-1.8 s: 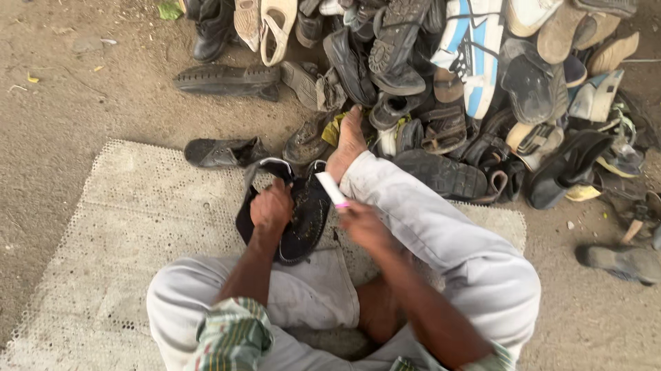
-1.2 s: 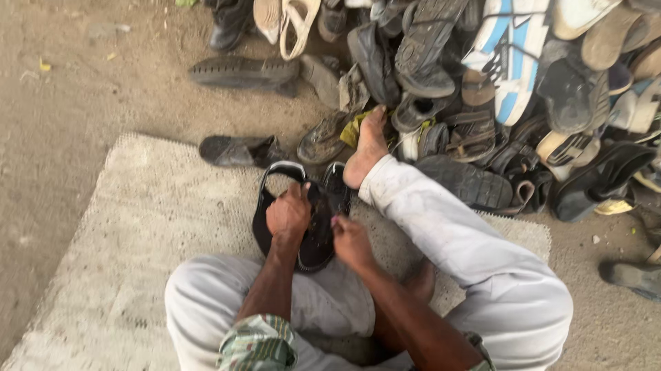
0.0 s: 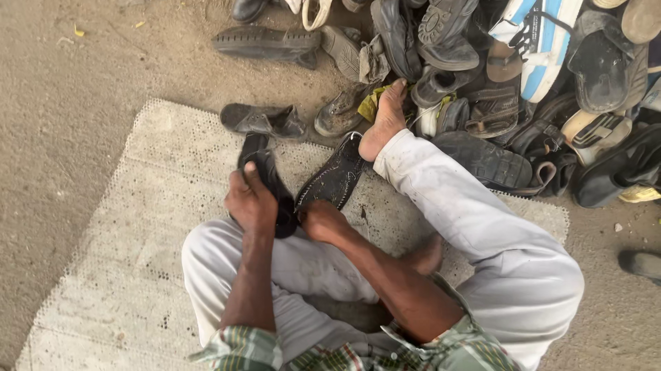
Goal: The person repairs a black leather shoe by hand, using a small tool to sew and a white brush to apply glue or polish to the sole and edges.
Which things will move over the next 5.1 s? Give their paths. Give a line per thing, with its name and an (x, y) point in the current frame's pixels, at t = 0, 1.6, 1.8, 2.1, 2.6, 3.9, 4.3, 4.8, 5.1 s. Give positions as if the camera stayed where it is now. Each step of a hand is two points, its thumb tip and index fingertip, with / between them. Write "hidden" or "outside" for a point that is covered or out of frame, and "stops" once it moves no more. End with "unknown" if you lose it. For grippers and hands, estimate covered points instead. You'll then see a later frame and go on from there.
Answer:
pink-handled knife: hidden (650, 198) (519, 177) (454, 186) (436, 186) (342, 190) (348, 201) (342, 207) (336, 203)
black stitched sole: (332, 179) (341, 188) (280, 172) hidden hidden hidden hidden hidden hidden
dusty black leather shoe: (262, 121) (262, 121) (262, 121) (262, 121) (291, 113) (330, 157) (331, 157) (332, 164) (335, 160)
left hand: (248, 164)/(251, 177) (321, 193)/(324, 190) (245, 181)/(258, 172) (180, 50)/(188, 49) (311, 151)/(306, 144) (321, 189)/(321, 189) (321, 188)/(322, 189) (321, 183)/(317, 185) (327, 184)/(323, 184)
right hand: (306, 220)/(306, 220) (559, 185)/(522, 171) (490, 200)/(499, 193) (441, 202)/(448, 192) (426, 202)/(433, 194) (352, 203)/(355, 200) (358, 217)/(360, 216) (342, 210)/(346, 220) (334, 211)/(329, 221)

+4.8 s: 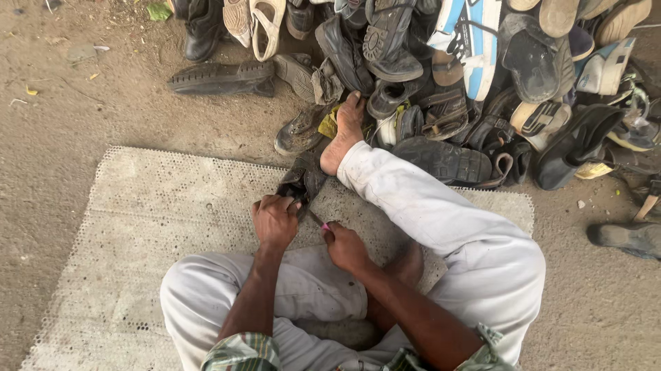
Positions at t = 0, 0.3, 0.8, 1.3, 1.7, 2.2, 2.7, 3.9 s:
pink-handled knife: (320, 222) (314, 218) (317, 232) (333, 258) (353, 236) (353, 206) (343, 220) (349, 209)
dusty black leather shoe: (303, 181) (305, 177) (318, 186) (330, 195) (335, 190) (304, 198) (304, 193) (319, 202)
left hand: (295, 201)/(292, 204) (302, 201)/(297, 202) (318, 205)/(313, 208) (332, 205)/(334, 205) (351, 222)/(355, 210) (343, 195)/(340, 195) (332, 185)/(326, 183) (326, 181)/(325, 186)
right hand: (321, 225)/(326, 234) (313, 226)/(310, 237) (314, 235)/(317, 238) (337, 251)/(340, 254) (352, 244)/(350, 246) (355, 212)/(354, 215) (343, 228)/(343, 233) (348, 226)/(348, 228)

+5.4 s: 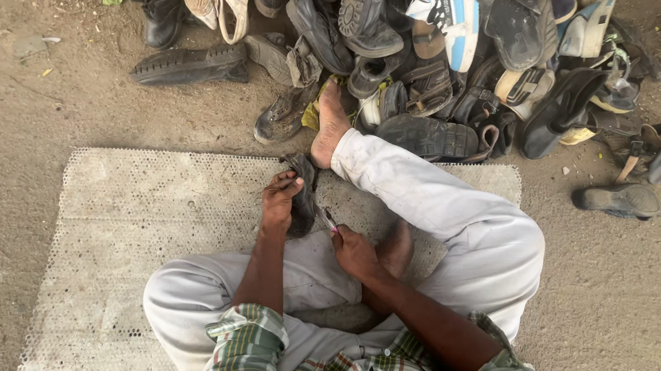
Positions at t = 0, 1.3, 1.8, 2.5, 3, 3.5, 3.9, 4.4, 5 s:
pink-handled knife: (329, 223) (304, 268) (312, 181) hidden hidden hidden hidden (351, 243) (353, 187)
dusty black leather shoe: (301, 196) (294, 199) (292, 190) (288, 186) (280, 193) (268, 200) (280, 217) (228, 260) (316, 185)
dark worn shoe sole: hidden (309, 202) (305, 189) (303, 171) (301, 174) (296, 177) (299, 181) (298, 171) (298, 171)
left hand: (301, 182)/(296, 176) (265, 179)/(281, 175) (273, 189)/(264, 184) (287, 191)/(275, 195) (280, 196)/(270, 202) (272, 207)/(261, 211) (287, 226)/(278, 228) (237, 265)/(232, 262) (320, 198)/(303, 188)
right hand: (334, 232)/(336, 237) (304, 272)/(305, 279) (316, 186)/(315, 179) (309, 185)/(304, 181) (306, 198)/(304, 194) (313, 217)/(298, 201) (333, 229)/(312, 209) (360, 256)/(342, 236) (354, 207)/(353, 197)

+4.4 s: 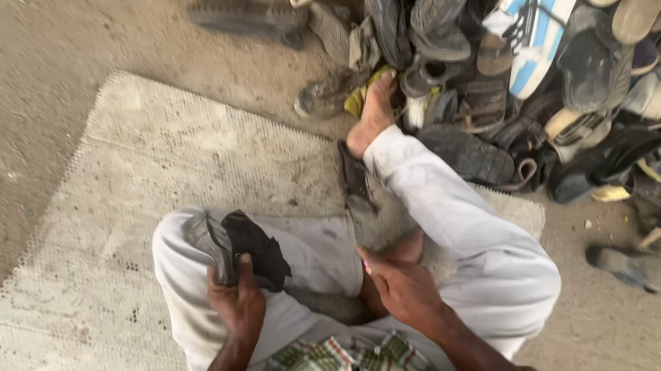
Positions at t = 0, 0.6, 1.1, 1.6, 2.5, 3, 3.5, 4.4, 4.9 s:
pink-handled knife: (367, 265) (377, 206) (356, 200) (353, 198) (339, 210) (336, 201) (332, 208) (389, 190) (384, 192)
dusty black leather shoe: (239, 247) (342, 194) (319, 191) (293, 191) (286, 175) (301, 176) (275, 184) hidden hidden
dark worn shoe sole: (353, 177) (353, 177) (353, 177) (322, 195) (314, 185) (320, 175) (325, 195) (315, 180) hidden
left hand: (246, 256)/(241, 250) (343, 208)/(328, 193) (331, 202)/(326, 192) (308, 204)/(296, 191) (291, 190)/(277, 184) (323, 206)/(292, 172) (290, 159)/(274, 162) (324, 207)/(292, 173) (189, 41)/outside
right hand: (373, 281)/(358, 255) (373, 226)/(374, 216) (355, 219)/(359, 209) (345, 210)/(347, 219) (347, 223)/(345, 216) (346, 216)/(341, 212) (339, 225)/(334, 228) (383, 202)/(379, 196) (379, 201)/(374, 196)

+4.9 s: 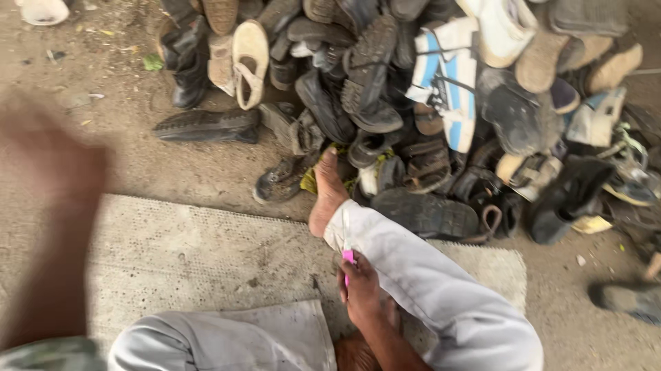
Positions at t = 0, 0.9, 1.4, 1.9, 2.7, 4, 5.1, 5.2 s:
pink-handled knife: (347, 249) (322, 248) (339, 248) (316, 253) (314, 248) (322, 259) (284, 285) (287, 286)
muddy dark shoe: (280, 179) (272, 233) (272, 229) (264, 238) (261, 250) (258, 251) (262, 255) (264, 254)
left hand: (143, 148)/(108, 116) (283, 259)/(269, 265) (270, 244)/(269, 229) (290, 234)/(276, 220) (288, 247)/(278, 246) (283, 248)/(274, 254) (285, 245)/(276, 248) (284, 246)/(276, 249)
right hand: (342, 259)/(338, 254) (320, 266)/(318, 265) (335, 271)/(335, 259) (325, 273)/(324, 270) (319, 263)/(322, 256) (325, 267)/(328, 274) (284, 297)/(280, 304) (287, 293)/(284, 303)

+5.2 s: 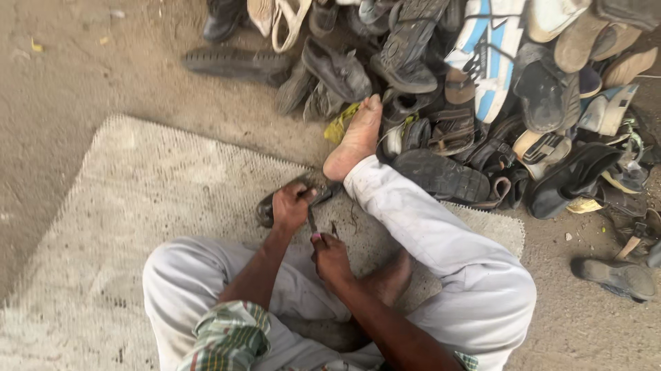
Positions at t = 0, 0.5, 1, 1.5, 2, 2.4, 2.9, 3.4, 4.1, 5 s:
pink-handled knife: (314, 229) (303, 237) (320, 238) (337, 236) (336, 243) (340, 242) (343, 234) (346, 245) (370, 238) (367, 225)
muddy dark shoe: (295, 197) (295, 200) (312, 196) (321, 193) (323, 197) (330, 197) (336, 195) (344, 200) (346, 197) (316, 170)
left hand: (315, 191)/(305, 194) (313, 192)/(304, 196) (313, 216)/(302, 213) (331, 200)/(313, 205) (333, 198)/(325, 211) (337, 191)/(325, 200) (331, 188)/(335, 191) (325, 186)/(336, 182) (334, 229)/(346, 211) (338, 203)/(345, 192)
right hand: (314, 234)/(310, 244) (305, 245)/(303, 256) (320, 240)/(318, 250) (339, 240)/(341, 249) (335, 246)/(336, 252) (337, 248)/(340, 252) (342, 244)/(343, 248) (337, 249)/(333, 256) (360, 252)/(355, 253) (367, 234)/(363, 235)

